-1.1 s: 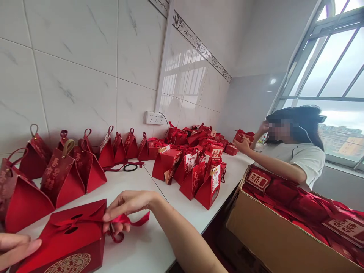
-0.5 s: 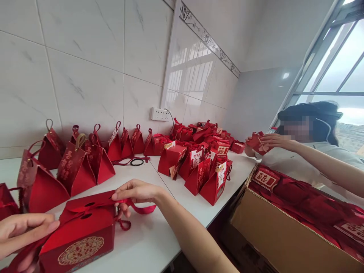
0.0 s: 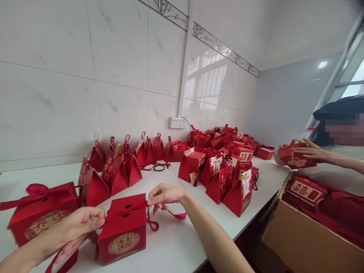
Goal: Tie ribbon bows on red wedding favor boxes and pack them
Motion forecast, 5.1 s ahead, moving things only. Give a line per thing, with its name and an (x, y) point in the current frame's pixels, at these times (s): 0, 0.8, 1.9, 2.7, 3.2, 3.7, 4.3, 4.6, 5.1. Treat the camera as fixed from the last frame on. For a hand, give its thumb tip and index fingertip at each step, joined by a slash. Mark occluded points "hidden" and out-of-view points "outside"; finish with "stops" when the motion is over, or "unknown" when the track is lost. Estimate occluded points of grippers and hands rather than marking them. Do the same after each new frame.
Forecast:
red favor box with gold emblem and ribbon: (123, 227) (137, 235) (142, 228) (139, 239) (140, 236) (140, 236) (141, 233) (141, 232) (143, 224)
left hand: (107, 214)/(92, 231) (123, 232)/(109, 244) (126, 209)/(119, 224) (134, 195)/(133, 198) (127, 214)/(129, 215) (132, 207)/(126, 221) (140, 208)/(138, 213) (139, 208)/(138, 213) (138, 195)/(139, 204)
right hand: (147, 207)/(150, 208) (143, 204)/(144, 213) (131, 209)/(130, 205) (131, 213)/(138, 206) (133, 207)/(143, 205) (139, 205)/(140, 205) (140, 202)/(138, 202) (138, 201)/(138, 203) (147, 197)/(142, 201)

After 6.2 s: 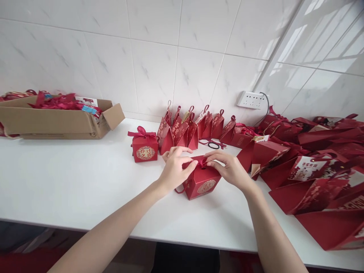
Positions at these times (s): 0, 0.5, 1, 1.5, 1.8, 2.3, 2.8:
red favor box with gold emblem and ribbon: (201, 179) (203, 178) (201, 177) (200, 178) (201, 181) (207, 191) (202, 226)
left hand: (196, 161)/(196, 167) (197, 166)/(195, 169) (196, 166)/(194, 169) (197, 169)/(193, 173) (196, 170)/(191, 174) (197, 175)/(190, 181) (184, 207)/(181, 213)
right hand: (209, 161)/(206, 166) (217, 159)/(216, 166) (205, 159)/(221, 173) (212, 159)/(216, 170) (217, 165)/(220, 176) (229, 182)/(225, 192) (226, 223)/(224, 241)

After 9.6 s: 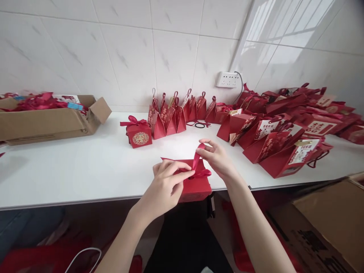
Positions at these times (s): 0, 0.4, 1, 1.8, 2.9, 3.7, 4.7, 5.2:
red favor box with gold emblem and ribbon: (192, 180) (191, 179) (189, 178) (189, 178) (180, 164) (182, 170) (188, 174) (189, 170)
left hand: (179, 178)/(196, 173) (179, 173)/(194, 170) (173, 167)/(164, 182) (171, 168)/(165, 183) (158, 169)/(158, 162) (179, 155)/(188, 157) (190, 160)/(196, 158) (194, 170)/(196, 159)
right hand: (195, 149)/(197, 143) (206, 156)/(214, 171) (204, 163)/(210, 177) (206, 164)/(209, 178) (203, 163)/(202, 156) (204, 158)/(201, 160) (198, 179)/(199, 180) (196, 183)/(198, 185)

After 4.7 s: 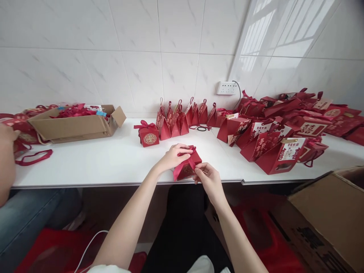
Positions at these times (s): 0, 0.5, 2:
red favor box with gold emblem and ribbon: (187, 165) (188, 162) (194, 171)
left hand: (190, 155)/(194, 153) (193, 162)/(194, 154) (204, 187)/(207, 187)
right hand: (194, 167)/(196, 170) (193, 172)/(196, 175) (194, 188)/(212, 158)

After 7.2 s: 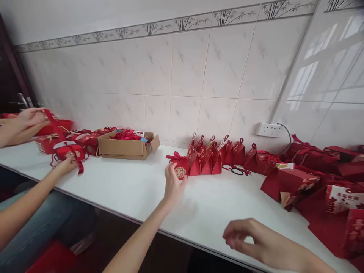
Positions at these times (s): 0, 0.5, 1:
red favor box with gold emblem and ribbon: (179, 168) (179, 168) (206, 180)
left hand: (184, 175)/(178, 165) (166, 156)/(171, 159) (195, 168)/(196, 172)
right hand: (229, 238)/(225, 242) (202, 180)/(199, 183) (207, 190)/(209, 169)

